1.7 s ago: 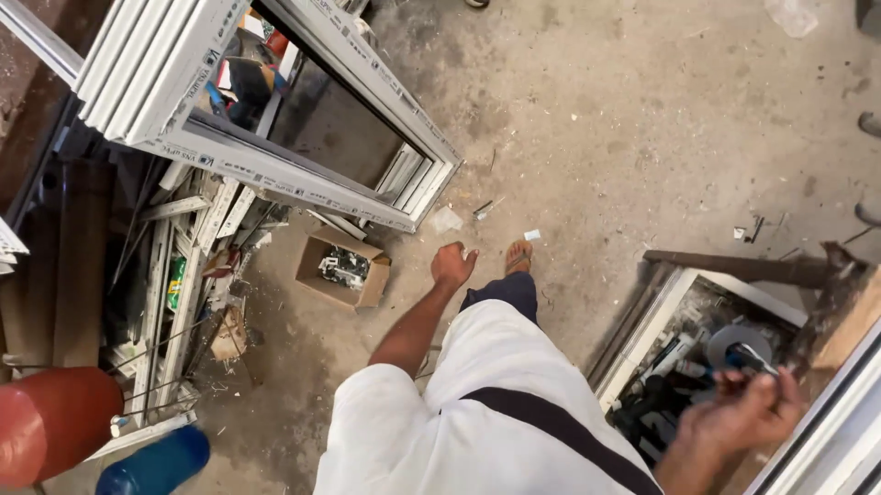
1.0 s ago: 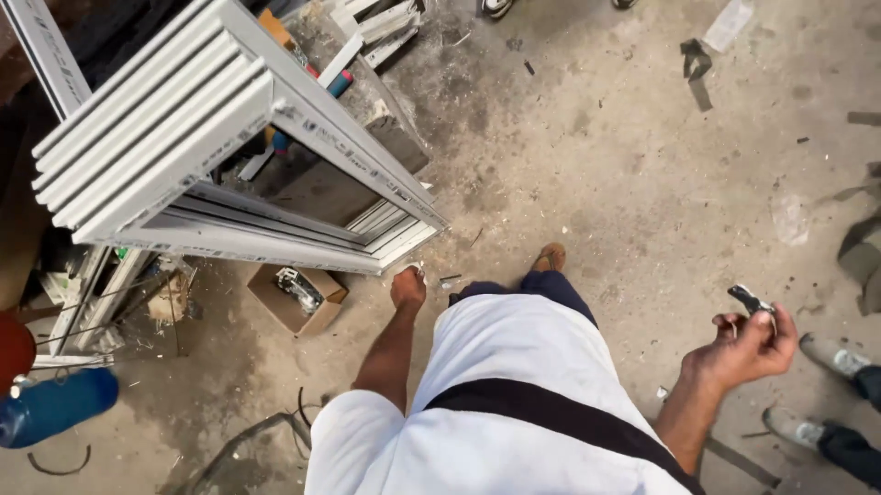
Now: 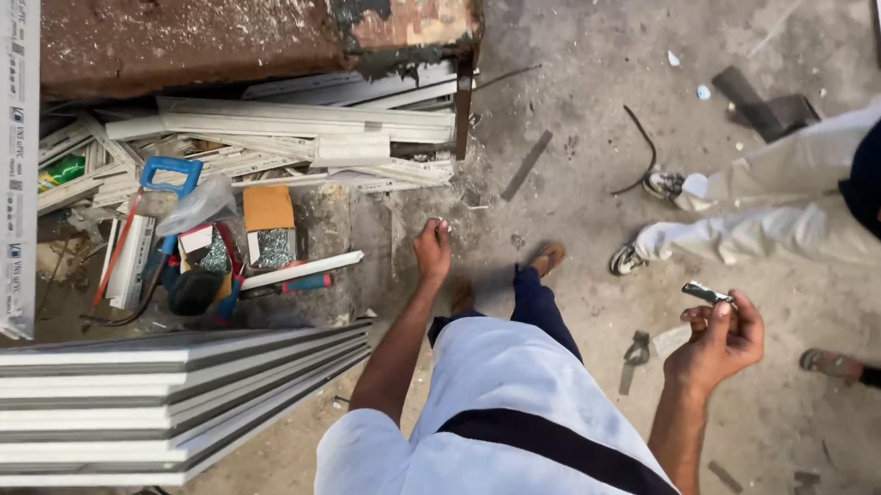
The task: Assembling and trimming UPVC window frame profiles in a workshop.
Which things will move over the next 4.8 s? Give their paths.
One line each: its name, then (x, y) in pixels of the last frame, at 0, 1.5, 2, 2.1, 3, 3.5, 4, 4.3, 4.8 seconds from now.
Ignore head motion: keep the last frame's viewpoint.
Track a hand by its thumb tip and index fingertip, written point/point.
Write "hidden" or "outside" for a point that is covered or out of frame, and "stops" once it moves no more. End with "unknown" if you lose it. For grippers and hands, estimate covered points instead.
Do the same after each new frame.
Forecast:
small dark flat metal piece: (706, 293) outside outside outside stops
left hand: (445, 225)/(442, 229) outside outside outside outside outside outside outside outside
right hand: (726, 309)/(737, 302) outside outside outside outside outside outside outside outside

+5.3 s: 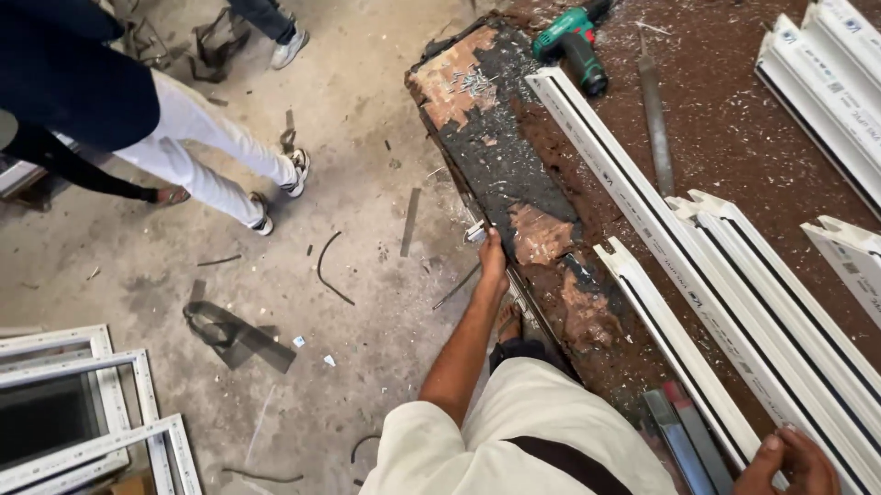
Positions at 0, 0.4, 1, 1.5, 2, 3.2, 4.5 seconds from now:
left hand: (487, 228)/(500, 227) (494, 235)/(505, 235) (556, 219)/(548, 229) (619, 204)/(669, 228) (701, 342)/(739, 319) (674, 327)/(709, 335) (659, 324)/(667, 327)
right hand: (773, 440)/(779, 439) (773, 425)/(781, 423) outside (772, 442)/(793, 441) (792, 361)/(772, 350) (765, 397)/(751, 381) (770, 466)/(785, 469)

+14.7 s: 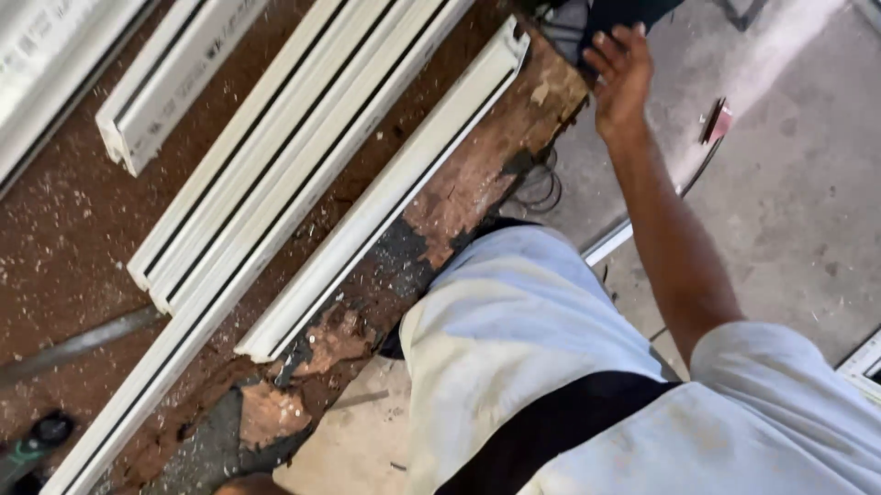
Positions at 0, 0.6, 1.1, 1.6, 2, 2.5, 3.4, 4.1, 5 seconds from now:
right hand: (619, 28)/(601, 12) (560, 29)/(566, 52) (551, 35)/(559, 50) (571, 33)/(575, 57) (569, 33)/(576, 54) (575, 22)/(579, 44) (590, 22)/(592, 34) (323, 61)/(330, 70) (397, 183)/(419, 213)

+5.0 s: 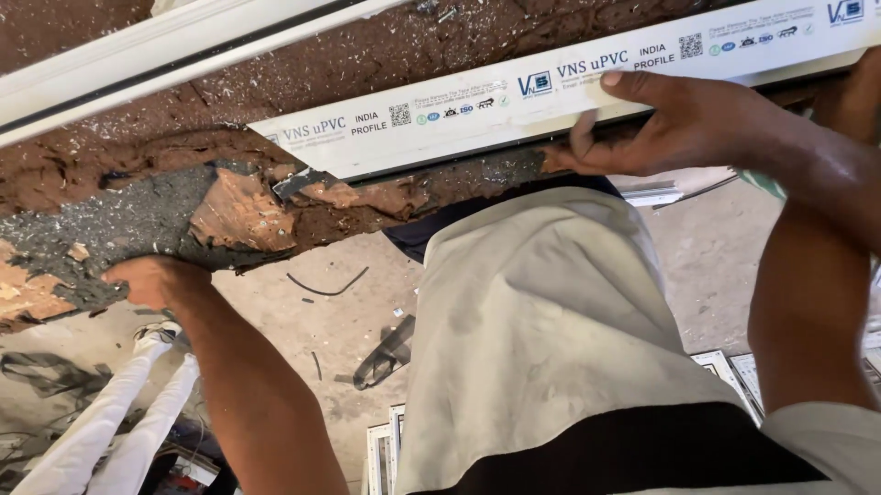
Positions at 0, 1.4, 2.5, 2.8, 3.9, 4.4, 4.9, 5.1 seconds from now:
left hand: (95, 279)/(139, 276) (93, 281)/(135, 281) (95, 282)/(131, 265) (96, 284)/(134, 264) (85, 290)/(125, 269) (90, 280)/(120, 275) (80, 296)/(126, 286) (80, 295)/(129, 284)
right hand: (610, 77)/(575, 123) (672, 37)/(600, 49) (656, 28)/(581, 45) (655, 65)/(603, 91) unknown

